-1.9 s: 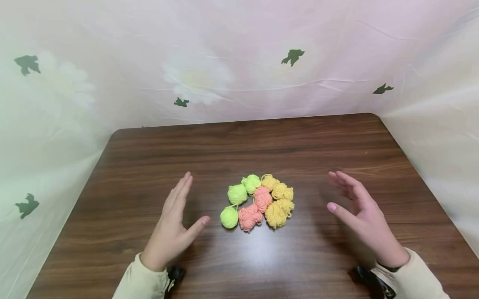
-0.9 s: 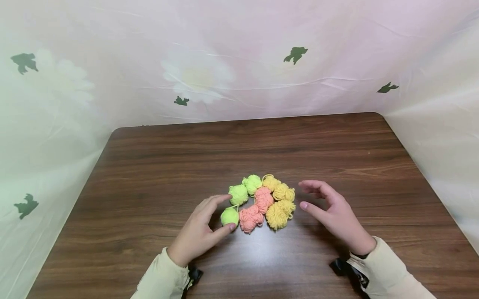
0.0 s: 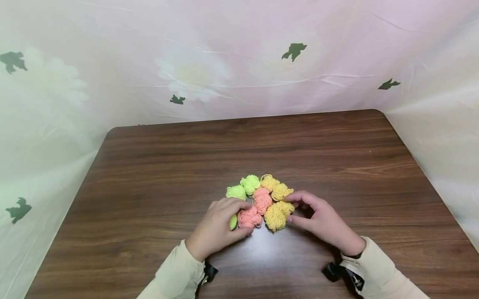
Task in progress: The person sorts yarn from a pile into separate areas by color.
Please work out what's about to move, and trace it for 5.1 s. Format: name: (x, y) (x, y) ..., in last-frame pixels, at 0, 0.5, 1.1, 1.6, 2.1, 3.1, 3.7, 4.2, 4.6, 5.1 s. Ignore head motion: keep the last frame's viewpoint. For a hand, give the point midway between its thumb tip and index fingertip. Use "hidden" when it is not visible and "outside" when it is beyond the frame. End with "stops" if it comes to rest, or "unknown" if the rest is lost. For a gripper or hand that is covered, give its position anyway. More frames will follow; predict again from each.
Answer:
large yellow yarn bundle: (278, 215) (278, 220) (287, 221) (309, 209) (317, 189) (334, 170) (348, 159) stops
right hand: (290, 211) (287, 218) (297, 217) (319, 203) (330, 189) (347, 170) (364, 163) (370, 161) (356, 164) (324, 174)

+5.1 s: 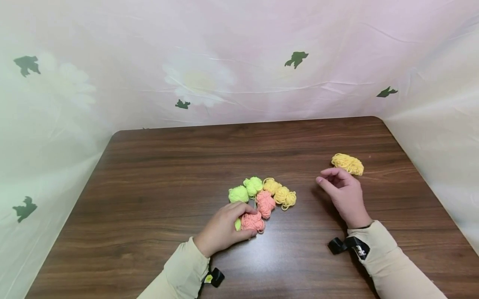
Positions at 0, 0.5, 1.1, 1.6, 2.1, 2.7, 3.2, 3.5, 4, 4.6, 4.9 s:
medium yellow yarn bundle: (285, 197) (285, 197) (285, 197) (285, 197) (288, 197) (291, 197) (292, 197) (293, 196) (294, 194) stops
right hand: (325, 177) (307, 185) (292, 198) (291, 200) (297, 201) (301, 200) (301, 200) (302, 200) (304, 198) stops

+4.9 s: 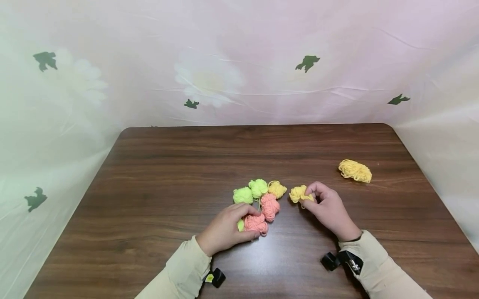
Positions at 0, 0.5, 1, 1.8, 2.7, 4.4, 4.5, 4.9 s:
medium yellow yarn bundle: (301, 194) (301, 195) (305, 201) (306, 202) (306, 202) (329, 190) (331, 189) (345, 187)
right hand: (311, 201) (310, 201) (312, 201) (313, 202) (313, 202) (340, 189) (343, 189) (357, 185)

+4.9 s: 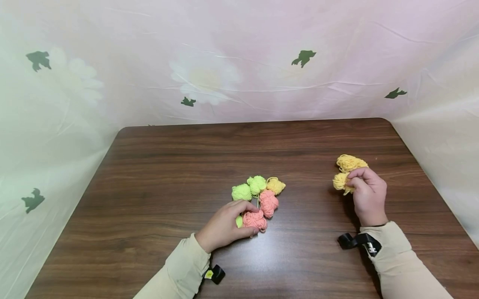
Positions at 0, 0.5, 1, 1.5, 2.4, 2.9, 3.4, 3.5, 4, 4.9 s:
medium yellow yarn bundle: (343, 182) (362, 179) (380, 178) stops
right hand: (355, 180) (376, 177) (395, 175) (386, 174) (400, 166) (359, 169) (320, 175) (317, 175) (300, 176) (282, 186)

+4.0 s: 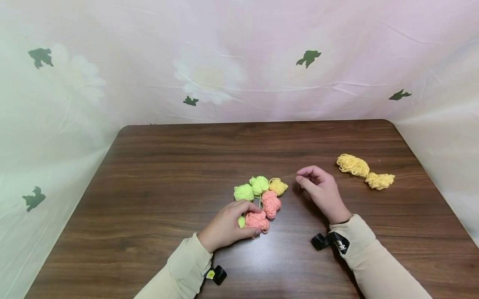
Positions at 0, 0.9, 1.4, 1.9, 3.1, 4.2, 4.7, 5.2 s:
small yellow yarn ball: (278, 187) (278, 187) (279, 190) (280, 191) (298, 178) (329, 149) (332, 150) (331, 154)
right hand: (303, 177) (285, 187) (283, 193) (284, 194) (305, 184) (336, 151) stops

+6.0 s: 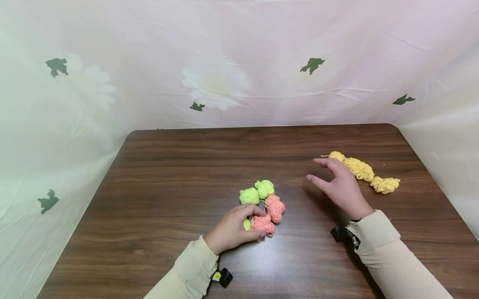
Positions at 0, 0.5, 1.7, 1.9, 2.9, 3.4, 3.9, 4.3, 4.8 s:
round green yarn ball: (247, 225) (247, 225) (242, 226) (241, 228) (213, 195) (184, 178) (161, 175) (153, 179) (154, 183)
left hand: (270, 228) (270, 228) (261, 232) (255, 234) (220, 198) (188, 179) (162, 175) (152, 178) (150, 175)
right hand: (316, 170) (288, 197) (277, 211) stops

